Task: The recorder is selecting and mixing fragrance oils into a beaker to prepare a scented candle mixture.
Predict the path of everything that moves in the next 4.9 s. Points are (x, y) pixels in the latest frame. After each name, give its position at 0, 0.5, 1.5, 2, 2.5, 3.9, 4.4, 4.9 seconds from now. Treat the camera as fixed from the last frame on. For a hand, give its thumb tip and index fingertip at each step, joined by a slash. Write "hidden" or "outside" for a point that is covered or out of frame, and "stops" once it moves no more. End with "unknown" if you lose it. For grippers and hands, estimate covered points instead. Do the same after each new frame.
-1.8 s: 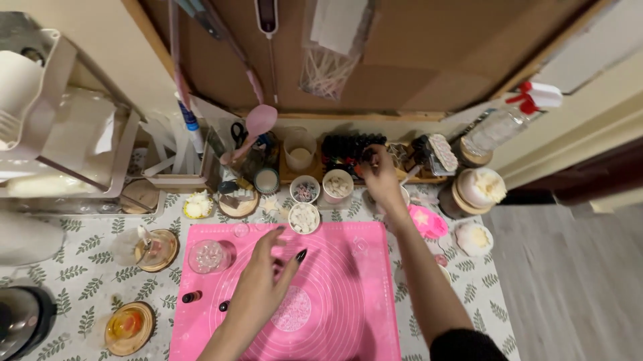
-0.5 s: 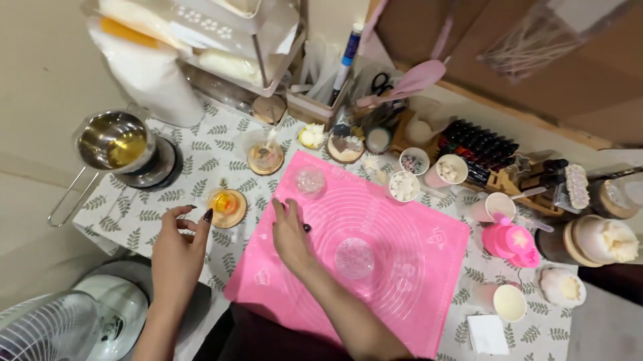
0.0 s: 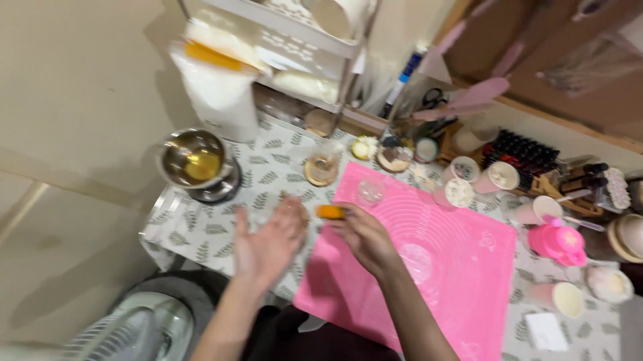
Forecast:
small orange dropper bottle: (331, 212) (298, 223) (298, 226) (308, 223) (319, 221) (314, 202) stops
black cap of the orange bottle: hidden hidden (286, 215) (285, 219) (286, 212) (227, 200) stops
left hand: (240, 208)/(293, 199) (240, 182)/(295, 188) (283, 217)/(296, 204) (290, 208)/(286, 218) (288, 219)/(295, 206) (235, 195)/(239, 220) (236, 197)/(241, 221) (234, 201)/(238, 223)
right hand: (351, 214)/(339, 206) (318, 222)/(318, 214) (320, 224)/(310, 215) (318, 227)/(308, 223) (327, 225)/(319, 218) (314, 207)/(317, 205) stops

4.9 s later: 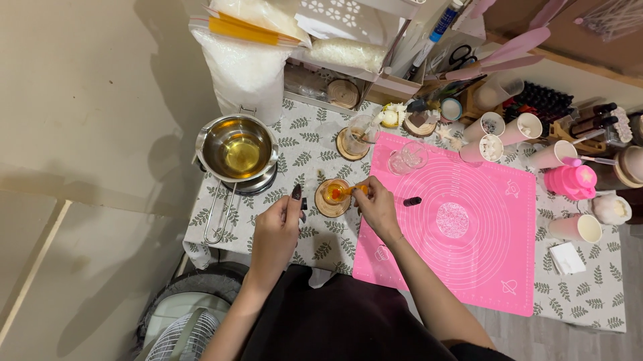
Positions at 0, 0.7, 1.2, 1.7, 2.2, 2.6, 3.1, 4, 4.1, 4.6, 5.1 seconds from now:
small orange dropper bottle: (361, 188) (359, 187) (360, 188) (360, 189) (356, 193) (356, 204) (358, 207) (429, 225) (433, 228) (387, 185) (387, 180)
small black dropper bottle: (410, 202) (410, 202) (410, 202) (410, 202) (410, 202) (410, 202) (410, 202) (410, 202) (410, 202) (410, 202) (420, 218)
black cap of the orange bottle: (303, 204) (304, 206) (305, 205) (306, 206) (308, 200) (339, 198) (348, 200) (426, 222) (437, 224) (382, 183) (392, 177)
black cap of the black bottle: (417, 200) (417, 200) (417, 200) (417, 200) (417, 200) (417, 200) (417, 200) (417, 200) (417, 200) (417, 200) (398, 203)
left hand: (297, 198)/(302, 219) (297, 200)/(300, 218) (298, 200)/(302, 219) (300, 201)/(303, 220) (308, 203)/(307, 205) (335, 201)/(336, 203) (346, 208)/(348, 181) (430, 227)/(418, 219) (438, 229)/(434, 214) (388, 188)/(377, 183) (424, 210)/(425, 199)
right hand: (356, 190)/(358, 193) (354, 189)/(355, 191) (355, 188)/(355, 188) (356, 189)/(355, 188) (368, 193)/(361, 189) (368, 205)/(357, 201) (370, 210)/(357, 208) (430, 223)/(423, 233) (431, 219)/(424, 231) (402, 217)/(410, 197) (418, 224)/(409, 217)

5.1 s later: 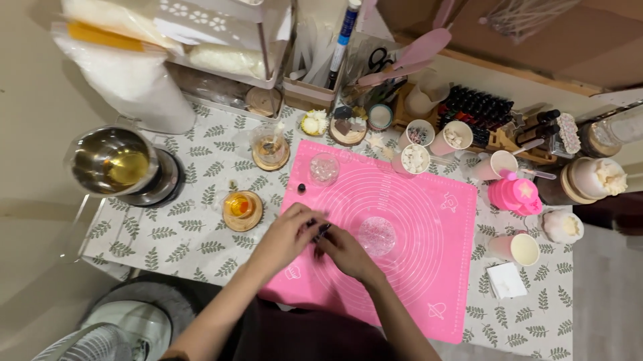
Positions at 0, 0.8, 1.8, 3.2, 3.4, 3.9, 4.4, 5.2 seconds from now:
small black dropper bottle: (320, 233) (255, 228) (253, 217) (276, 196) (265, 194) (258, 194) (260, 196) (271, 207)
black cap of the black bottle: (299, 220) (240, 227) (238, 219) (198, 200) (167, 209) (173, 220) (175, 217) (215, 222)
left hand: (314, 225)/(317, 213) (234, 237)/(235, 226) (222, 222)/(220, 218) (187, 200)/(205, 217) (152, 211)/(176, 223) (155, 221)/(182, 231) (158, 219)/(182, 227) (199, 228)/(209, 226)
right hand: (321, 239)/(315, 231) (269, 229)/(260, 225) (258, 224)/(248, 219) (286, 197)/(283, 204) (270, 197)/(266, 196) (257, 196)/(259, 193) (257, 200)/(259, 197) (281, 207)/(271, 208)

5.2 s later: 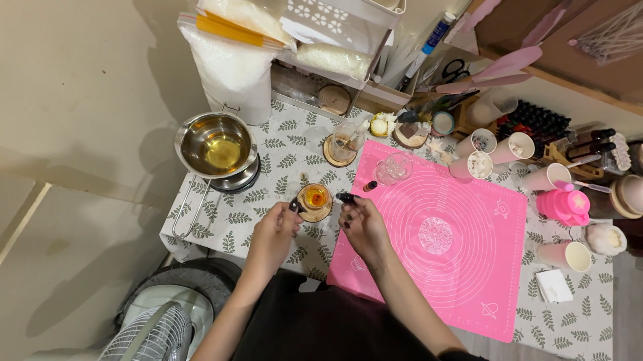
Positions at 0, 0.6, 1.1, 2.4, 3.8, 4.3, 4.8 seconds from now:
small black dropper bottle: (346, 199) (335, 191) (336, 191) (367, 238) (403, 201) (399, 198) (395, 196)
black cap of the black bottle: (299, 208) (289, 210) (278, 214) (359, 240) hidden hidden (401, 193)
left hand: (293, 211)/(296, 210) (284, 210)/(288, 219) (274, 215)/(277, 221) (359, 245)/(356, 232) (399, 206)/(394, 198) (386, 217)/(394, 200) (326, 209)/(300, 190)
right hand: (358, 199)/(347, 199) (334, 196)/(333, 192) (336, 195)/(336, 190) (378, 239)/(368, 240) (439, 182)/(431, 185) (445, 101)/(447, 89) (476, 86)/(474, 81)

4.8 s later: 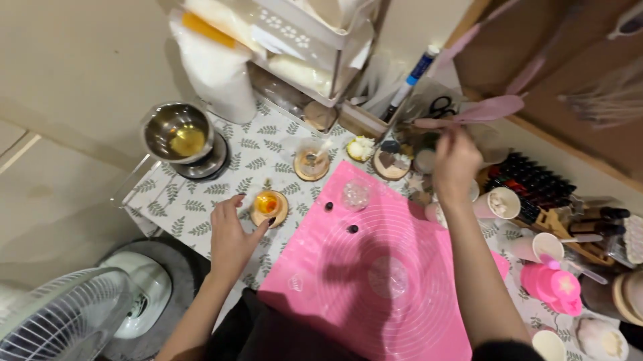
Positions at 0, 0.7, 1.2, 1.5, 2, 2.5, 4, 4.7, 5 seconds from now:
small glass beaker of amber liquid: (266, 204) (273, 208) (270, 210) (274, 210) (275, 210) (273, 210) (276, 213) stops
glass stirring rod: hidden (292, 225) (269, 216) (272, 214) stops
left hand: (266, 225)/(243, 200) (265, 223)/(268, 192) (269, 226)/(268, 196) (269, 226)/(268, 197) (269, 226)/(267, 196) (268, 228)/(267, 197) (271, 229)/(269, 199) stops
right hand: (447, 133)/(446, 127) (323, 238)/(319, 229) (278, 219)/(279, 212) (279, 215)/(279, 209) (278, 212)/(279, 206) stops

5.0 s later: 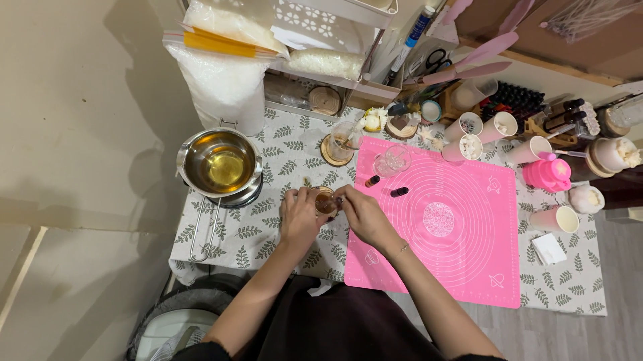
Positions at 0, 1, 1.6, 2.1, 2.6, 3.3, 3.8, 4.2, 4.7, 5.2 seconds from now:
small glass beaker of amber liquid: (325, 202) (327, 206) (334, 193) (385, 151) (395, 153) (395, 157) (401, 163) (401, 162) (404, 152) (408, 155)
glass stirring rod: (338, 200) (342, 205) (358, 175) (457, 75) (520, 71) (499, 36) (482, 24) (488, 26) (500, 32) (502, 12)
left hand: (327, 218)/(316, 191) (325, 221)/(323, 191) (341, 207)/(329, 177) (385, 136)/(397, 108) (397, 136)/(417, 110) (393, 140)/(420, 103) (401, 153)/(429, 110) (402, 152)/(430, 115) (401, 140)/(427, 104) (405, 143)/(432, 106)
right hand: (344, 199)/(337, 194) (347, 208)/(342, 203) (374, 162)/(364, 161) outside outside outside outside outside outside outside

